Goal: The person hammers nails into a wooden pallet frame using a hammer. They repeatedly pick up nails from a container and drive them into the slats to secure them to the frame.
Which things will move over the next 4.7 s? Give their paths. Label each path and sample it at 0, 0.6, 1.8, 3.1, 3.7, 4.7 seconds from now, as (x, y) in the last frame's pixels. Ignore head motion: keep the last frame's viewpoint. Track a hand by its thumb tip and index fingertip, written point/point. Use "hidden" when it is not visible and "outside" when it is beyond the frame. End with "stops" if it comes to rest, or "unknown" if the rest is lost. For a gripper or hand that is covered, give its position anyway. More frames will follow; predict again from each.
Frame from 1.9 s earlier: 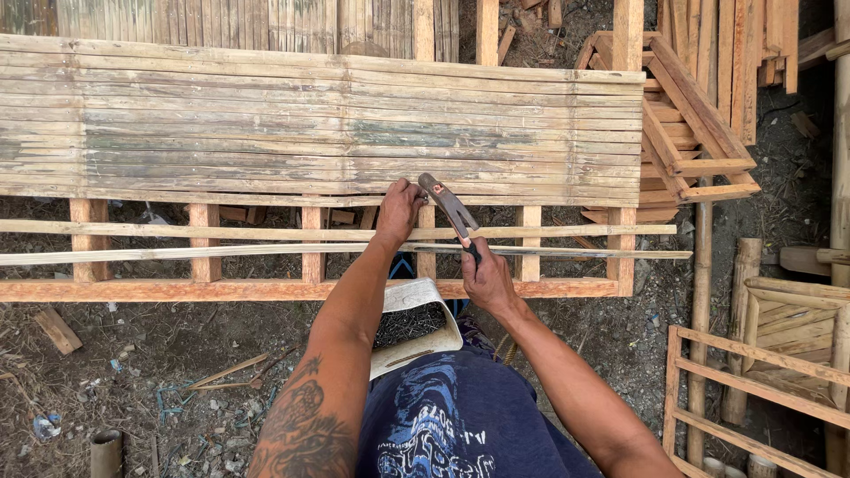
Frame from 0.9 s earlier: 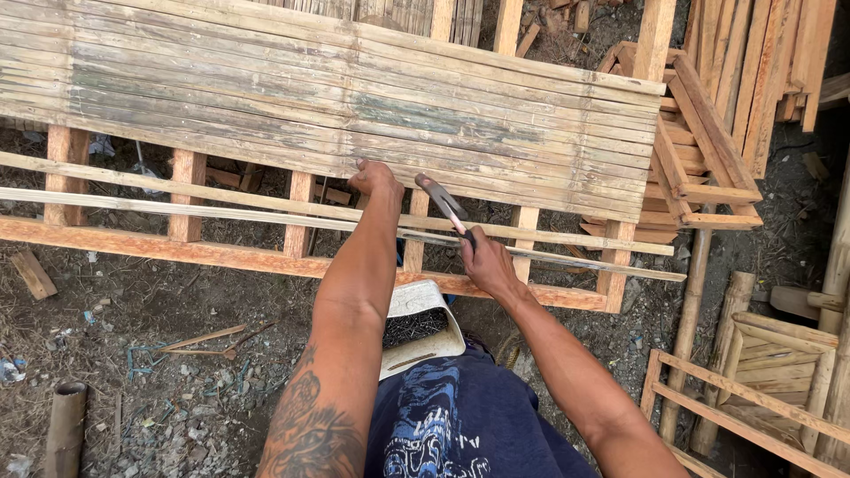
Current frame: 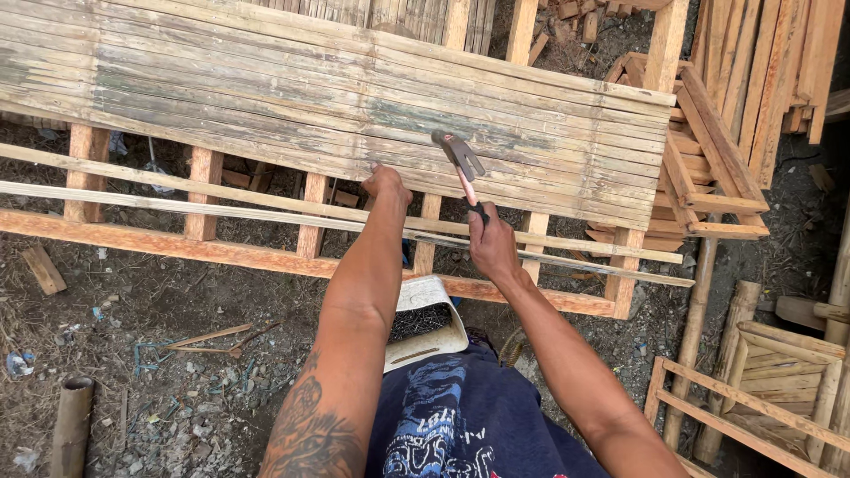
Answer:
claw hammer: (466, 179) (460, 203) (397, 152) (393, 151) (401, 221) (375, 160)
weathered bamboo slat: (332, 170) (302, 180) (256, 140) (255, 134) (248, 131) (224, 135)
left hand: (372, 167)/(373, 183) (430, 303)/(437, 305) (347, 145)/(345, 136) (332, 146)/(346, 115) (329, 145)/(340, 111) (327, 155)/(339, 138)
right hand: (473, 219)/(476, 225) (470, 229)/(477, 233) (407, 189)/(406, 200) (396, 190)/(401, 200) (378, 198)/(378, 200) (388, 196)/(402, 202)

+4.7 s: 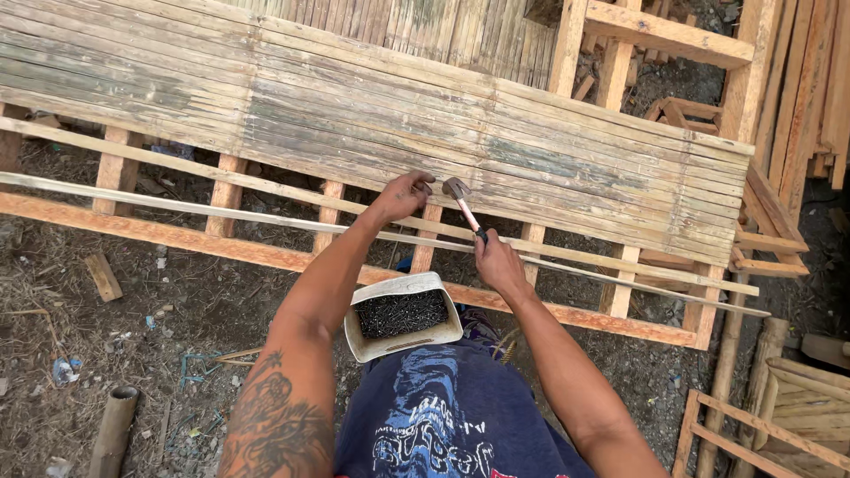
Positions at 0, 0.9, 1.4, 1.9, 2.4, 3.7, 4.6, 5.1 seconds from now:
claw hammer: (465, 208) (456, 214) (432, 190) (396, 169) (390, 179) (389, 176) (386, 171) (379, 168)
weathered bamboo slat: (325, 174) (325, 174) (325, 174) (313, 152) (316, 153) (325, 151) (316, 153) (316, 153)
left hand: (422, 202)/(431, 187) (445, 359)/(441, 345) (349, 217)/(350, 208) (364, 163)/(360, 157) (366, 164)/(364, 159) (338, 172)/(341, 149) (364, 282)/(367, 278) (360, 279)/(356, 270)
right hand: (477, 240)/(486, 246) (470, 242)/(482, 242) (441, 218)/(451, 220) (408, 206)/(415, 209) (401, 206)/(409, 211) (398, 201)/(412, 202) stops

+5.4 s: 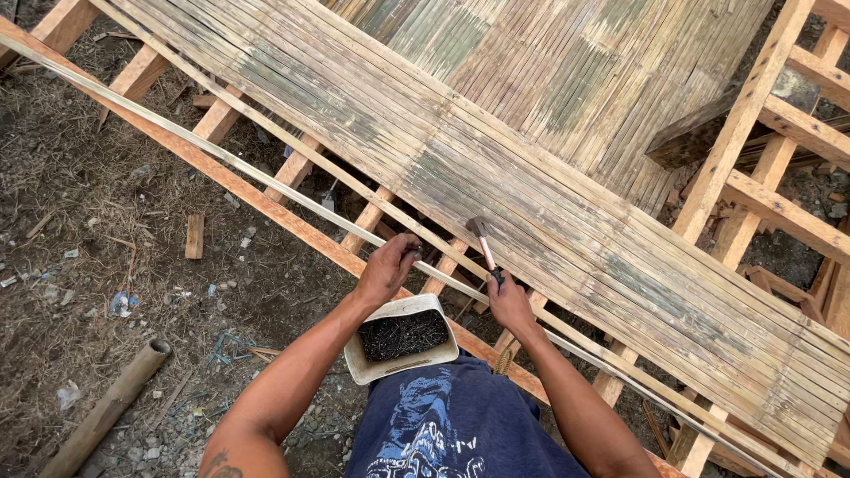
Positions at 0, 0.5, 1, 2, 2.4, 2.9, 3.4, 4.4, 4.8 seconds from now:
claw hammer: (485, 247) (461, 217) (446, 199) (472, 185) (469, 165) (493, 216) (443, 212) (447, 223) (441, 210)
weathered bamboo slat: (432, 215) (453, 216) (455, 211) (454, 210) (455, 207) (453, 211) (440, 204) (447, 222) (447, 222)
left hand: (418, 255)/(417, 241) (415, 180)/(415, 174) (422, 189)/(422, 182) (406, 197)/(401, 167) (410, 201)/(402, 168) (408, 200)/(404, 169) (390, 176)/(397, 150) (418, 336)/(415, 327) (404, 323)/(408, 317)
right hand: (490, 277)/(497, 286) (462, 249)/(468, 253) (453, 231)/(459, 237) (472, 222)/(472, 225) (462, 207)/(467, 210) (474, 220)/(473, 215) (450, 240)/(461, 244) (456, 249)/(467, 254) (450, 240)/(459, 246)

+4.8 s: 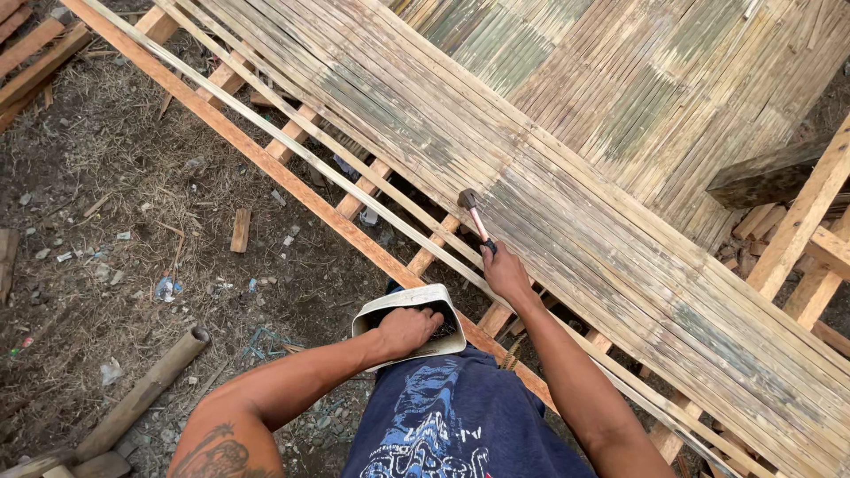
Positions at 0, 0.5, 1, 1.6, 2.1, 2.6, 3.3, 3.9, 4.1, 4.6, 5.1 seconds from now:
claw hammer: (477, 219) (464, 198) (441, 160) (442, 161) (455, 171) (469, 195) (442, 165) (504, 215) (525, 256) (591, 379) (658, 424)
weathered bamboo slat: (478, 230) (478, 230) (509, 220) (509, 224) (514, 244) (520, 258) (516, 256) (459, 207) stops
left hand: (429, 327)/(432, 322) (396, 177)/(401, 171) (416, 148)/(413, 141) (410, 146)/(412, 141) (395, 116)/(377, 140) (394, 120)/(393, 137) (394, 120)/(386, 137) (457, 132)/(461, 126) (502, 239)/(502, 244) (509, 411)/(509, 404) (544, 418)/(553, 410)
right hand: (483, 251)/(491, 257) (464, 225)/(472, 230) (443, 190)/(449, 194) (446, 191)/(452, 203) (455, 204)/(460, 215) (441, 173)/(443, 175) (439, 175)/(439, 174) (495, 243)/(503, 249) (515, 285)/(518, 291) (586, 415)/(586, 416) (644, 457)/(640, 458)

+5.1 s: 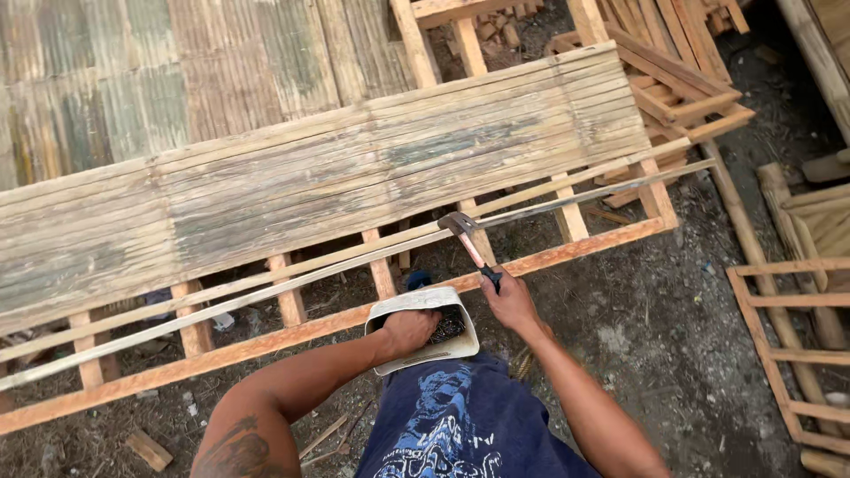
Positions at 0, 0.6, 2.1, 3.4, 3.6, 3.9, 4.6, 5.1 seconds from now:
claw hammer: (469, 246) (507, 226) (579, 175) (597, 154) (595, 157) (598, 154) (618, 186) (638, 174)
long tan bamboo slat: (239, 287) (239, 287) (429, 264) (470, 184) (496, 173) (525, 150) (535, 132) (529, 140)
left hand: (429, 326)/(434, 311) (453, 308)/(454, 301) (528, 225)/(525, 217) (501, 196)/(499, 191) (540, 183)/(540, 177) (599, 170)/(600, 165) (596, 164)/(591, 162) (584, 162)/(590, 153)
right hand: (481, 278)/(487, 279) (517, 254)/(521, 252) (580, 200)/(589, 189) (590, 177)/(598, 181) (590, 178)/(598, 183) (594, 175)/(602, 177) (622, 205)/(621, 207) (640, 199)/(631, 199)

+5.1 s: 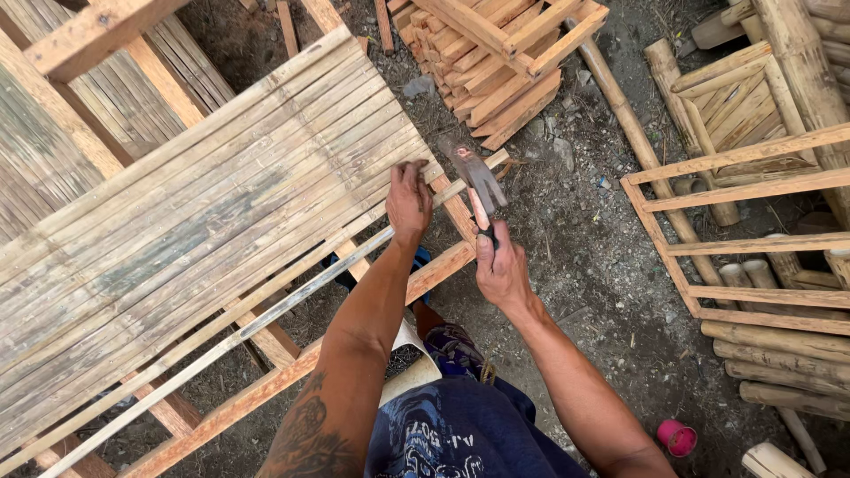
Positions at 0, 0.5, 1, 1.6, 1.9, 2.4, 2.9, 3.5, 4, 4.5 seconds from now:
claw hammer: (478, 195) (477, 225) (474, 187) (429, 244) (446, 247) (449, 243) (456, 253) (442, 247) (481, 260) (434, 236)
long tan bamboo slat: (206, 328) (207, 327) (200, 367) outside outside outside (250, 397) (256, 387) (263, 375) (259, 375)
left hand: (419, 177)/(424, 160) (416, 182)/(413, 150) (414, 189)/(417, 154) (452, 356)/(449, 346) (452, 371)/(451, 358) (433, 330)/(428, 330) (404, 248)/(399, 243) (405, 243)/(403, 241) (398, 263)/(392, 256) (394, 264)/(392, 256)
right hand: (483, 237)/(479, 231) (469, 232)/(474, 231) (478, 221)/(480, 222) (464, 264)/(469, 255) (472, 265)/(477, 256) (473, 263)/(484, 262) (478, 273)/(491, 273) (466, 273)/(466, 262) (499, 289)/(490, 271) (459, 258)/(469, 259)

